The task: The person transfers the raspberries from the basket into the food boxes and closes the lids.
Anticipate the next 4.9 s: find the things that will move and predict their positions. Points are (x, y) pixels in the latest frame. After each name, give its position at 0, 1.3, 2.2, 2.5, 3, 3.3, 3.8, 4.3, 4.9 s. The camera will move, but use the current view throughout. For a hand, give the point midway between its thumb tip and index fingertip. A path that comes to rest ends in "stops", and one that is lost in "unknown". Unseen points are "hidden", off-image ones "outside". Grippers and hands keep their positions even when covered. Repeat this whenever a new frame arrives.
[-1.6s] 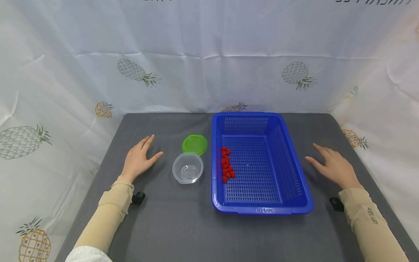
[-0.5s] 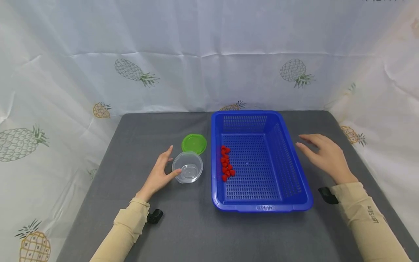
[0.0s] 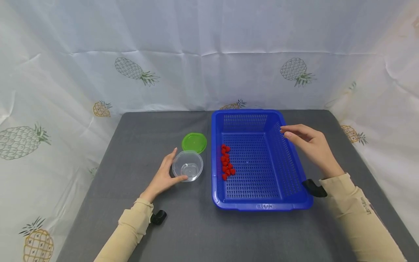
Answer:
red raspberry: (227, 161) (227, 161) (227, 161) (227, 161) (227, 161) (228, 160) (228, 160) (228, 156) (227, 151)
right hand: (287, 132) (238, 147) (229, 161) (228, 161) (227, 162) (227, 162) (229, 162) (228, 160) (228, 154)

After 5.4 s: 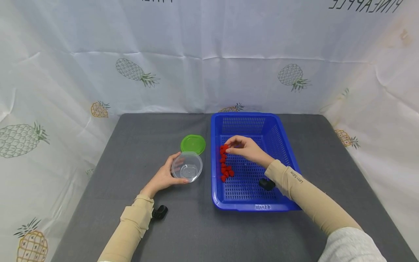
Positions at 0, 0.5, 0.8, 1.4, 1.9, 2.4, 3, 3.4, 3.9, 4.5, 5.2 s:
red raspberry: (225, 147) (218, 148) (210, 147) (196, 148) (185, 147) (181, 150) (183, 156) (184, 163) (184, 164) (194, 166) (194, 166)
right hand: (226, 149) (219, 150) (211, 147) (195, 149) (185, 149) (181, 151) (183, 158) (185, 162) (184, 163) (183, 161) (185, 153)

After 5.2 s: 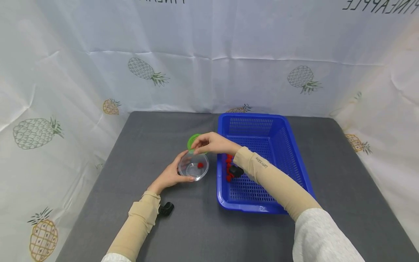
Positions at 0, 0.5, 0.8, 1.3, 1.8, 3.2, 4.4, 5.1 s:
red raspberry: hidden (232, 152) (232, 152) (232, 152) (232, 152) (232, 149) (229, 138) (212, 133)
right hand: (192, 152) (206, 147) (218, 143) (231, 144) (233, 148) (232, 151) (229, 141) (210, 134)

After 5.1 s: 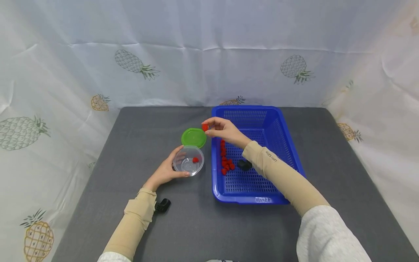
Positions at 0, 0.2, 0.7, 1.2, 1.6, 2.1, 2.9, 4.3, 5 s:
red raspberry: (205, 127) (199, 130) (186, 138) (182, 146) (182, 150) (185, 155) (188, 166) stops
right hand: (204, 129) (198, 132) (184, 140) (180, 149) (181, 153) (185, 157) (181, 154) (214, 128) (225, 132)

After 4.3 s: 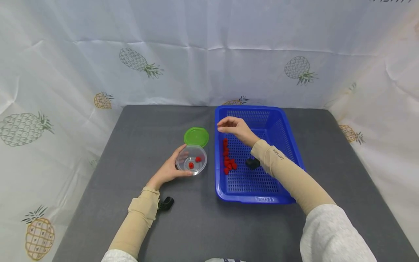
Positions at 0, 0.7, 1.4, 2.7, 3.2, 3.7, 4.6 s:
red raspberry: (225, 141) (225, 141) (225, 141) (225, 140) (224, 139) (225, 136) (211, 131)
right hand: (218, 128) (228, 131) (227, 138) (225, 141) (224, 141) (225, 137) (212, 131)

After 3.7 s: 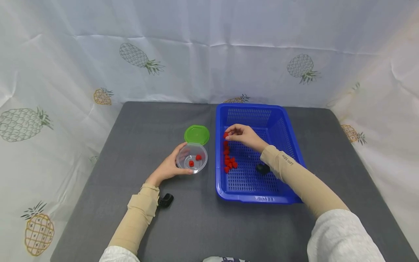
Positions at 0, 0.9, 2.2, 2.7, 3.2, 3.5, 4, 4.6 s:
red raspberry: (226, 135) (212, 130) (186, 134) (184, 143) (185, 149) (187, 152) (189, 158) (185, 165)
right hand: (226, 136) (212, 130) (186, 136) (184, 145) (185, 149) (188, 151) (188, 150) (185, 149)

